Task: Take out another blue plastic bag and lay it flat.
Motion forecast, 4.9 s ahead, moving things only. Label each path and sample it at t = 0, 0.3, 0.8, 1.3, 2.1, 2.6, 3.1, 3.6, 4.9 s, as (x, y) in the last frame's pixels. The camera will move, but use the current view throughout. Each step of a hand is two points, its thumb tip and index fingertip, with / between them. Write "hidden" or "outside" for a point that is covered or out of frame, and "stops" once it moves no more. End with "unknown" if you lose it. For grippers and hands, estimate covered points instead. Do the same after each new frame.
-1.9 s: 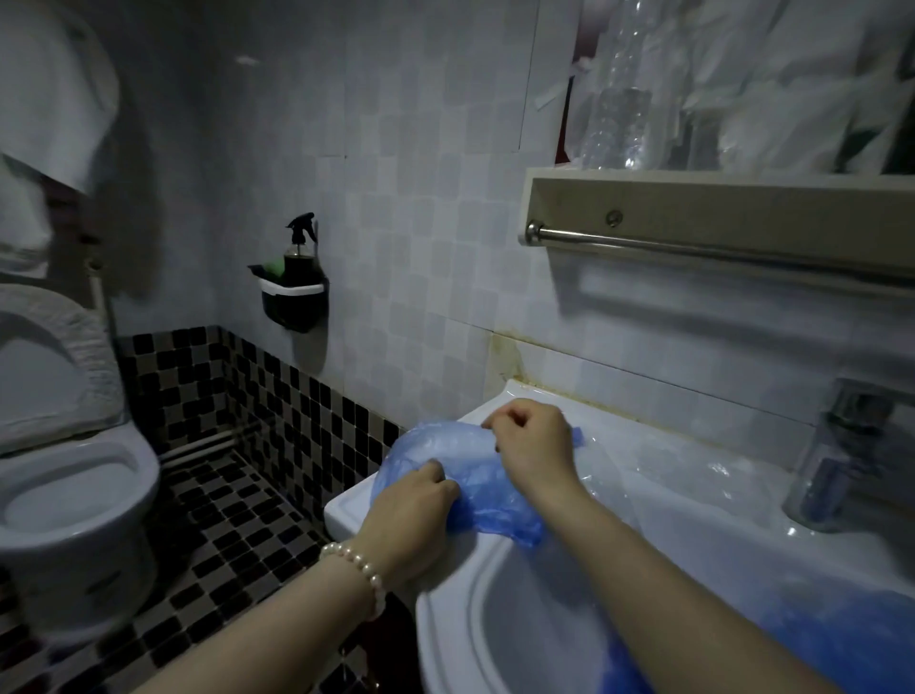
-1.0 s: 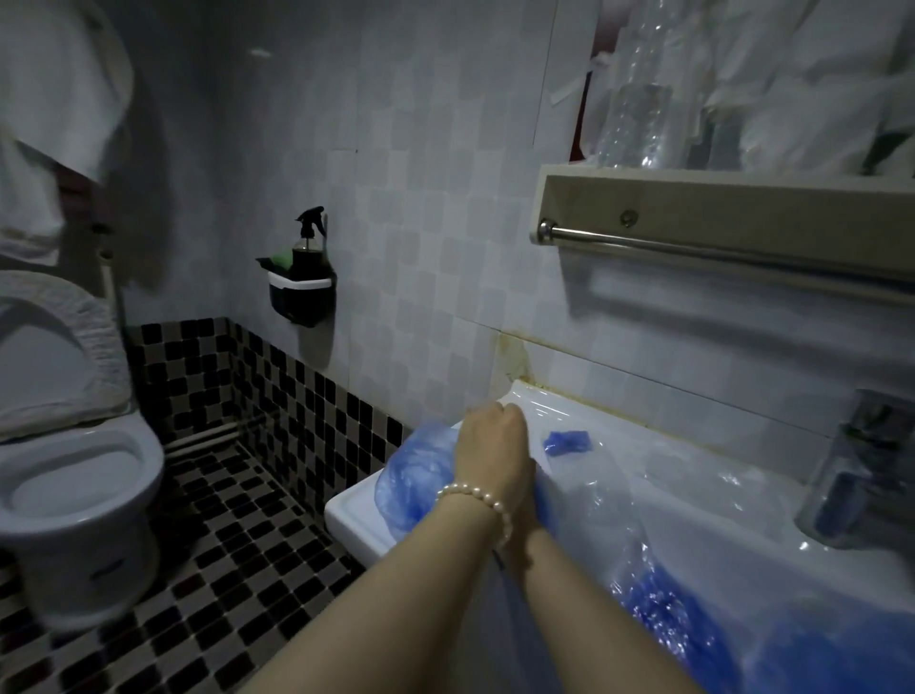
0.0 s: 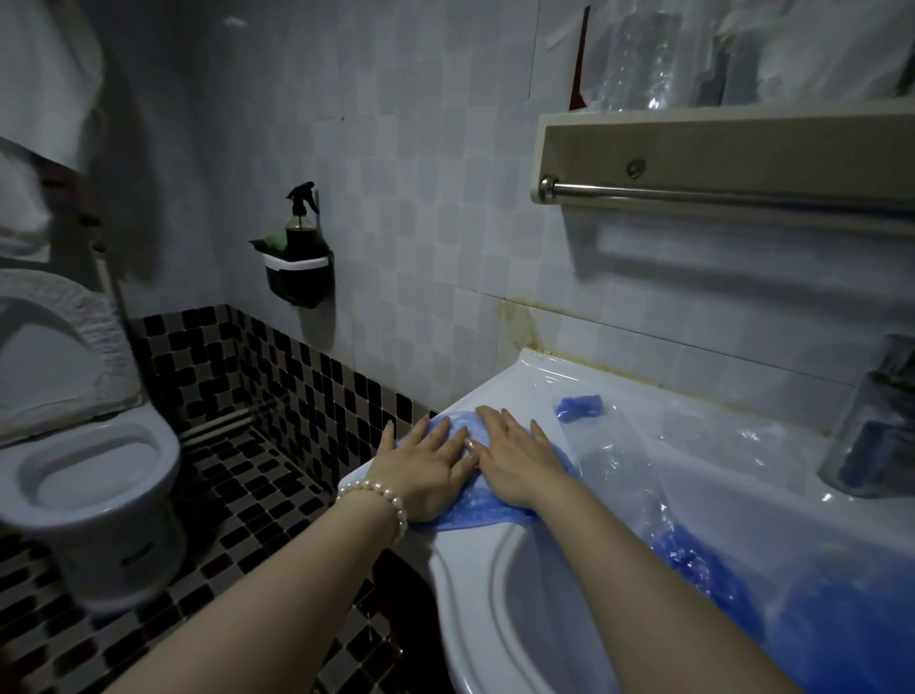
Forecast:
blue plastic bag: (476, 479) (476, 481) (476, 476) (477, 471) (468, 476) (476, 479) (479, 484) (479, 470) (468, 462)
left hand: (470, 455)/(465, 422) (469, 458)/(460, 425) (370, 420)/(388, 418) (425, 440)/(419, 449) (394, 478)/(380, 460) (413, 495)/(420, 475) (436, 532)/(419, 510) (455, 530)/(451, 494) (415, 419)/(416, 454)
right hand: (477, 433)/(477, 405) (469, 446)/(463, 414) (511, 351)/(502, 348) (476, 485)/(479, 438) (488, 465)/(469, 437) (490, 467)/(469, 431) (473, 550)/(477, 517) (494, 491)/(476, 494) (513, 421)/(515, 444)

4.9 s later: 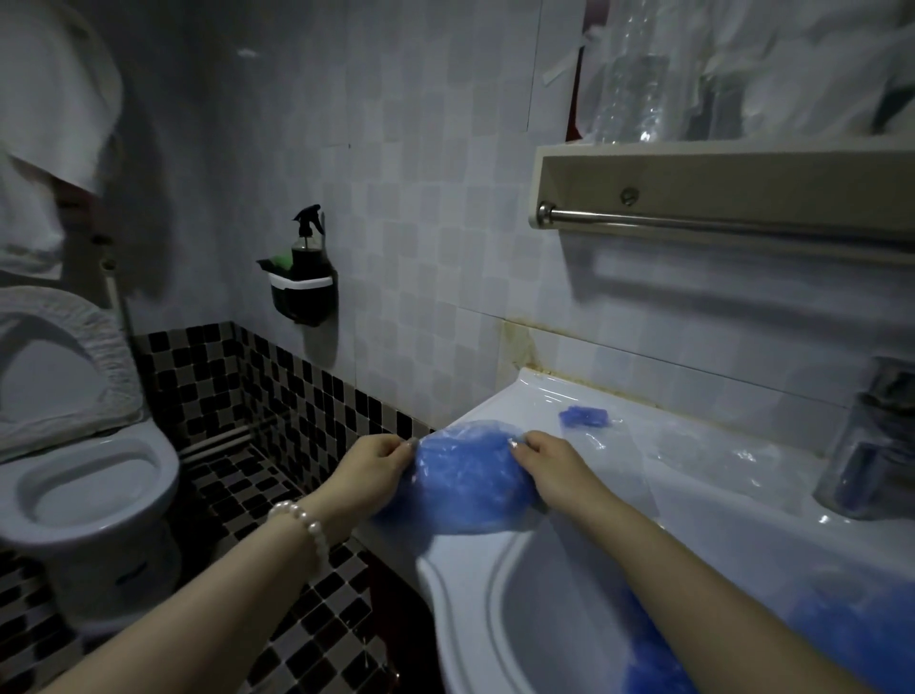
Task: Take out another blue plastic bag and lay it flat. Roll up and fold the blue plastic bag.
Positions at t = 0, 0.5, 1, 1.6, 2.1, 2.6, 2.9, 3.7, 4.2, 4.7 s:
blue plastic bag: (466, 479) (453, 482) (448, 484) (491, 407) (451, 478) (451, 486) (449, 488) (450, 499) (459, 501) (482, 536)
left hand: (415, 436)/(415, 471) (413, 452)/(405, 461) (423, 434)/(424, 435) (458, 405)/(457, 411) (439, 528)/(445, 520) (445, 470)/(423, 502) (442, 492)/(430, 485) (436, 499)/(456, 481) (448, 507)/(444, 520) (499, 525)/(515, 490)
right hand: (512, 439)/(513, 462) (515, 450)/(514, 436) (506, 453)/(507, 446) (546, 411)/(548, 342) (509, 494)/(502, 494) (488, 471)/(514, 497) (483, 477)/(509, 489) (494, 497)/(474, 486) (489, 488)/(477, 481) (492, 458)/(476, 457)

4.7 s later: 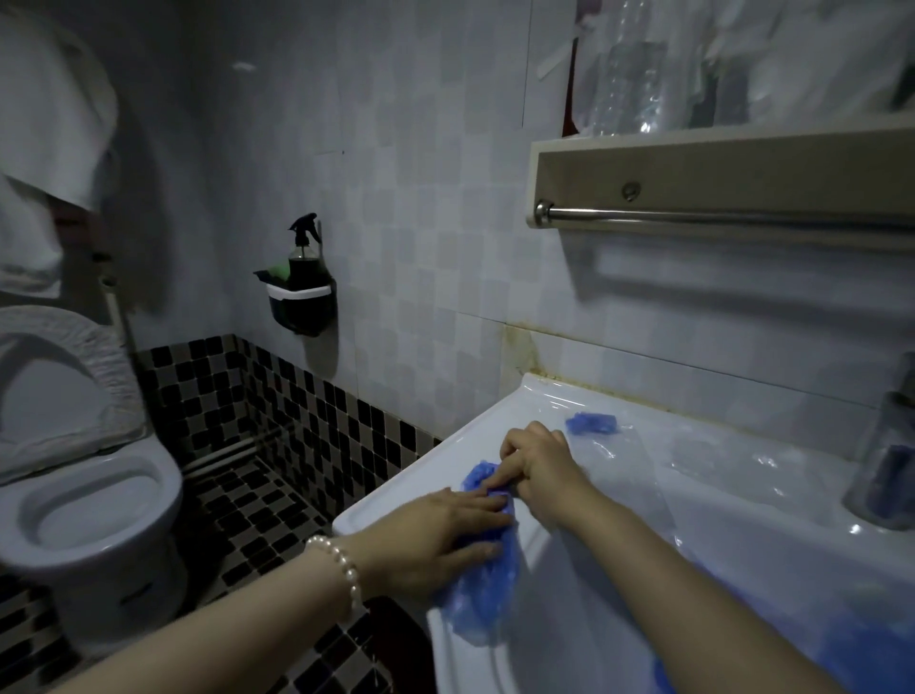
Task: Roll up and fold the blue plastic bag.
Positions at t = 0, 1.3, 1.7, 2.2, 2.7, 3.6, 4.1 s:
blue plastic bag: (486, 555) (484, 493) (482, 486) (482, 490) (483, 484) stops
left hand: (503, 544)/(520, 506) (478, 552)/(501, 462) (483, 552)/(502, 466) (485, 542)/(503, 464) (485, 542)/(504, 470) (489, 530)/(503, 467) (487, 539)/(506, 470)
right hand: (496, 470)/(479, 469) (483, 566)/(485, 549) (484, 554)/(486, 555) (488, 520)/(491, 537) (484, 521)/(497, 549) (497, 501)/(511, 534) (487, 523)/(491, 520)

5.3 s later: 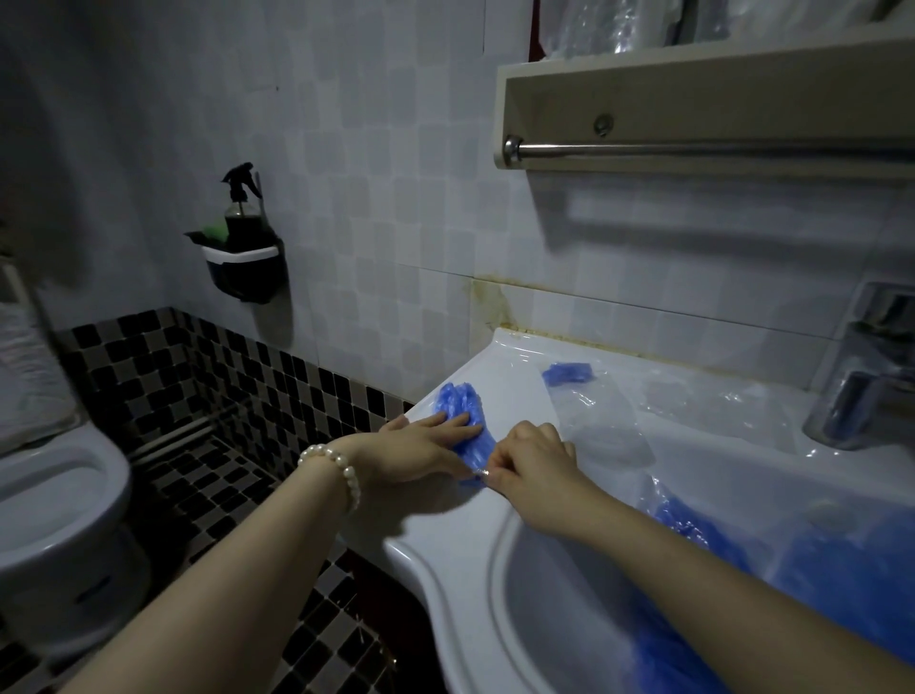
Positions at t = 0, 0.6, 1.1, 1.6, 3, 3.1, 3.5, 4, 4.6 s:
left hand: (480, 468)/(487, 423) (477, 466)/(494, 423) (477, 464)/(492, 423) (489, 465)/(504, 418) (480, 473)/(455, 472) (475, 468)/(460, 476) (473, 491)/(471, 474) (469, 468)/(455, 479) (477, 475)/(464, 475)
right hand: (480, 455)/(486, 476) (480, 492)/(482, 473) (490, 438)/(489, 454) (484, 453)/(492, 468) (487, 433)/(499, 467) (487, 437)/(508, 469) (486, 439)/(500, 467) (467, 467)/(479, 466) (472, 471)/(484, 449)

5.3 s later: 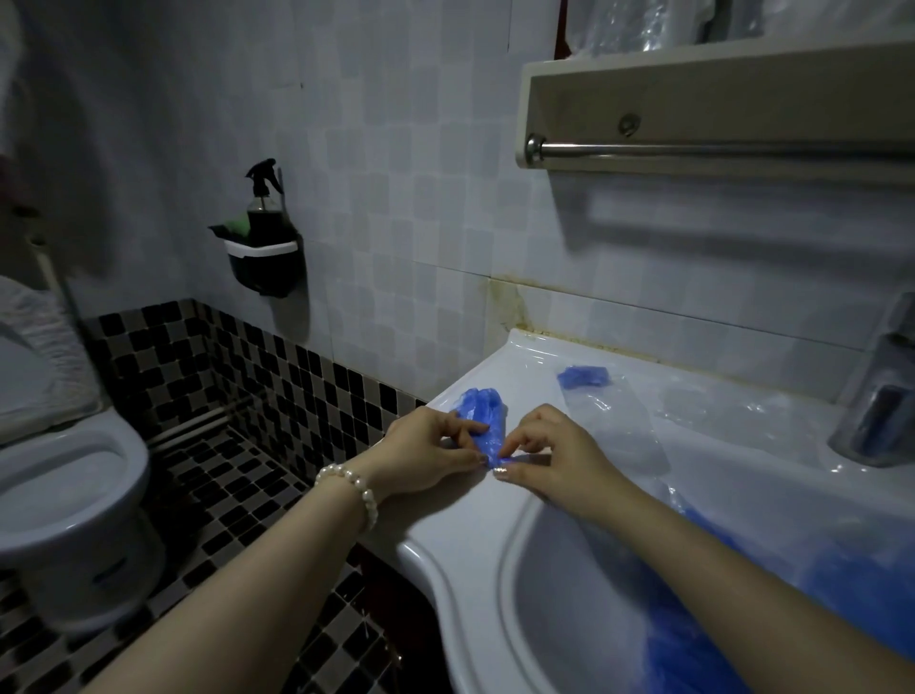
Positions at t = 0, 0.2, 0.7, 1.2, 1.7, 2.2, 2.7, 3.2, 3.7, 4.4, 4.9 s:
blue plastic bag: (483, 425) (485, 424) (486, 423) (486, 430) (481, 429) (484, 431) (485, 434) (482, 433) (480, 438) (480, 443) (485, 450)
left hand: (481, 463)/(470, 469) (486, 457)/(486, 455) (493, 456)/(480, 457) (472, 458)/(478, 427) (482, 440)/(474, 448) (490, 452)/(478, 449) (483, 442)/(471, 443) (477, 441)/(467, 445) (475, 436)/(468, 442) (474, 427)/(463, 439) (478, 434)/(464, 449)
right hand: (487, 468)/(498, 455) (491, 443)/(500, 458) (486, 463)/(491, 452) (498, 432)/(508, 457) (488, 447)/(498, 449) (500, 426)/(505, 448) (491, 429)/(496, 455) (477, 447)/(489, 443) (483, 457)/(495, 453) (481, 451)/(494, 442) (476, 448)/(480, 436)

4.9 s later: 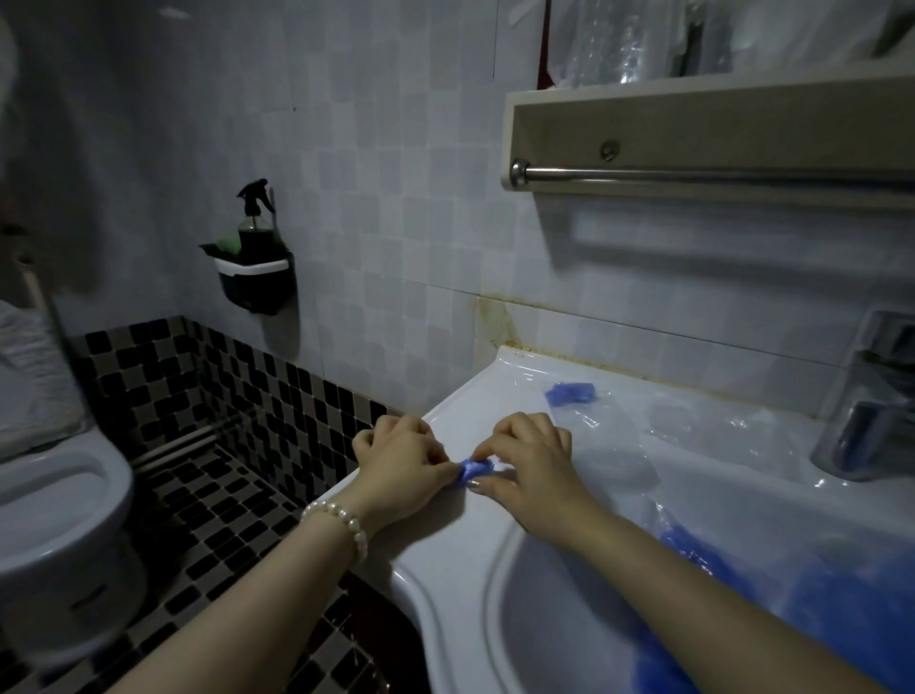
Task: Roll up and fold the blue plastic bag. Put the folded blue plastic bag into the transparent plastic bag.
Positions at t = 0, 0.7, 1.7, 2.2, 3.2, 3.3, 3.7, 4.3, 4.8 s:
blue plastic bag: (473, 469) (475, 470) (627, 409) (652, 500) (618, 488) (614, 494) (596, 465) (606, 438) (575, 463)
transparent plastic bag: (603, 436) (603, 436) (603, 436) (603, 426) (565, 421) (564, 424) (568, 416) (560, 428) (550, 453)
small folded blue plastic bag: (570, 393) (570, 393) (570, 393) (571, 393) (527, 397) (527, 398) (535, 399) (512, 427) (509, 465)
left hand: (466, 453)/(452, 469) (476, 467)/(466, 461) (611, 421)/(600, 420) (581, 456)/(594, 454) (576, 442)/(573, 454) (582, 451)/(577, 458) (574, 440)/(576, 459) (599, 469)/(622, 474) (502, 426)/(478, 413)
right hand: (464, 467)/(468, 455) (466, 468)/(469, 459) (633, 403)/(624, 400) (643, 490)/(638, 492) (612, 472)/(589, 448) (610, 479)/(585, 454) (601, 452)/(590, 438) (602, 432)/(602, 443) (581, 452)/(590, 456)

